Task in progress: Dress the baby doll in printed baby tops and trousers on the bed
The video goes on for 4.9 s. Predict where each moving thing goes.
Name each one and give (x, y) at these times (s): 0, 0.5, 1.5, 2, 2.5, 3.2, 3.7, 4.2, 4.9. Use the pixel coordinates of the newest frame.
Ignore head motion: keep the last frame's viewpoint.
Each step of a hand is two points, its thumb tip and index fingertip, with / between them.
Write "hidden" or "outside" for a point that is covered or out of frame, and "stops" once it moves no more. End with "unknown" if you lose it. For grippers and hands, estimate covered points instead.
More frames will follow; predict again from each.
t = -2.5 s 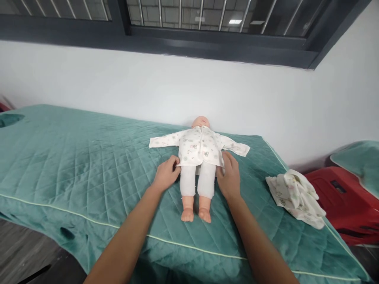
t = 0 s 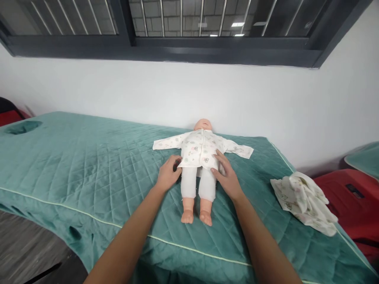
printed white baby trousers: (305, 200) (305, 200) (315, 205) (300, 216) (200, 192) (186, 193) (150, 219) (154, 225) (180, 224)
left hand: (179, 167)/(182, 160) (188, 163)/(188, 162) (169, 159)/(168, 156) (171, 161)/(170, 157) (179, 190)/(188, 164) (166, 170)/(173, 172) (148, 131)/(151, 124) (135, 123)/(140, 115) (179, 166)/(188, 163)
right hand: (211, 169)/(212, 155) (219, 162)/(218, 164) (273, 187)/(276, 175) (283, 199)/(282, 194) (213, 157)/(211, 160) (205, 179)/(203, 144) (193, 223)/(187, 181) (182, 189)/(183, 174) (193, 161)/(209, 165)

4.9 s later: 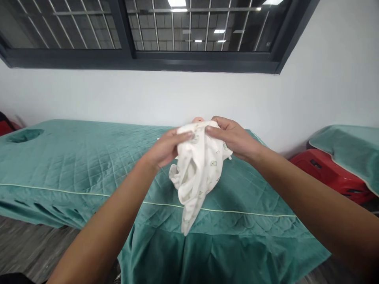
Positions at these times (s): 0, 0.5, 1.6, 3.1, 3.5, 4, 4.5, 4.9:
printed white baby trousers: (200, 164) (196, 174) (191, 174) (199, 192) (199, 192) (204, 176) (198, 167) (197, 168)
baby doll: (198, 120) (198, 120) (198, 120) (198, 120) (198, 120) (203, 142) (202, 142) (199, 142)
left hand: (197, 133)/(198, 137) (204, 150)/(198, 155) (195, 147)/(200, 145) (211, 177)/(207, 180) (216, 177)/(213, 180) (214, 167)/(216, 161) (205, 152)/(205, 150) (204, 155)/(200, 155)
right hand: (205, 129)/(211, 134) (201, 133)/(197, 138) (200, 162)/(194, 156) (208, 182)/(207, 181) (215, 180)/(211, 177) (219, 165)/(215, 159) (218, 157)/(215, 156) (217, 159)/(221, 156)

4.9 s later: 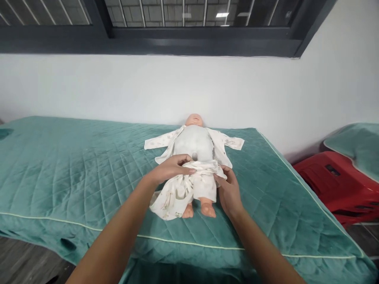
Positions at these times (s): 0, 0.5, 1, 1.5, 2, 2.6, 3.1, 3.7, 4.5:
printed white baby trousers: (188, 186) (185, 181) (187, 181) (185, 182) (186, 183) (185, 182) (188, 178) stops
left hand: (196, 171)/(192, 168) (189, 158)/(190, 159) (184, 169)/(190, 164) (187, 158)/(182, 158) (188, 156)/(187, 158) (185, 161)/(181, 161) (186, 167)/(187, 166) (185, 156)/(187, 159) unknown
right hand: (215, 173)/(220, 168) (186, 163)/(186, 163) (193, 154)/(199, 157) (182, 165)/(183, 163) (183, 163)/(188, 168) (186, 164)/(187, 166) (192, 156)/(198, 157) (187, 174)/(183, 165) (183, 171)/(181, 167)

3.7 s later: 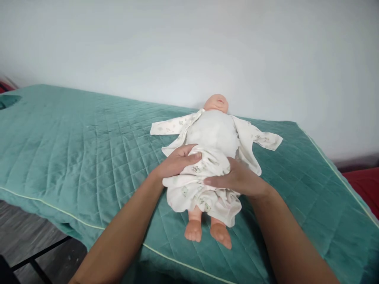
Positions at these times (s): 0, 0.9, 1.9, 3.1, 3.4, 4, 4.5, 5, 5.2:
printed white baby trousers: (203, 185) (204, 186) (202, 191) (194, 201) (194, 197) (192, 186) (197, 180) stops
baby doll: (212, 140) (212, 140) (212, 140) (209, 148) (210, 148) (210, 146) (210, 145) stops
right hand: (203, 182)/(197, 165) (199, 177)/(194, 169) (202, 186)/(199, 179) (201, 201)/(208, 198) (199, 204)/(199, 200) (202, 202)/(193, 189) (206, 180)/(194, 174) (207, 173)/(195, 164) (206, 175)/(194, 167)

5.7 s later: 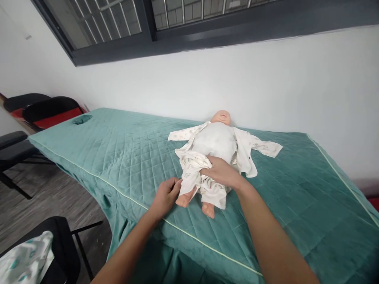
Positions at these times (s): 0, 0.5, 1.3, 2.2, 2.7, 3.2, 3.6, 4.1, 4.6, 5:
printed white baby trousers: (201, 178) (205, 180) (213, 193) (210, 189) (208, 189) (206, 187) (202, 181) (202, 184) (202, 180) (204, 177)
printed white baby top: (217, 144) (217, 141) (210, 141) (206, 133) stops
baby doll: (213, 148) (213, 149) (213, 149) (213, 149) (212, 147) (209, 145) (203, 140) stops
left hand: (182, 180)/(179, 191) (180, 153)/(181, 154) (180, 132)/(178, 138) (193, 164)/(189, 163) (197, 165)/(195, 166) unknown
right hand: (202, 169)/(197, 165) (214, 157)/(213, 161) (241, 154)/(246, 152) (227, 164)/(228, 172) (229, 173)/(225, 174) (229, 173)/(226, 176) (227, 163)/(229, 172) (208, 173)/(214, 171) (214, 166)/(216, 169) (219, 157)/(221, 158)

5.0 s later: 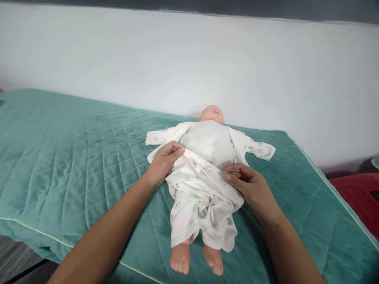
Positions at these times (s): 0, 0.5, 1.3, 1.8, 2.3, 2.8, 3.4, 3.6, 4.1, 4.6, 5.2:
printed white baby trousers: (204, 199) (212, 197) (212, 198) (212, 194) (211, 195) (210, 197) (208, 194) (210, 194) (210, 194) (208, 197) (207, 200)
baby doll: (208, 153) (208, 153) (208, 153) (208, 153) (208, 153) (211, 151) (209, 141) (209, 144) (209, 145) (208, 149) (208, 149)
left hand: (185, 148)/(182, 153) (190, 152)/(185, 158) (187, 167)/(184, 168) (187, 152)/(186, 153) (187, 169)/(185, 161) (186, 161)/(188, 162) (191, 157)/(196, 156) (190, 158)/(195, 159) (190, 157)/(193, 156) (184, 153)/(182, 153) (198, 160)/(192, 156)
right hand: (224, 174)/(224, 171) (245, 159)/(247, 159) (234, 171)/(232, 164) (233, 167)/(231, 162) (226, 170)/(225, 162) (228, 169)/(224, 165) (222, 163)/(215, 150) (222, 162)/(215, 152) (223, 164)/(216, 153) (232, 159)/(230, 159) (215, 165)/(222, 163)

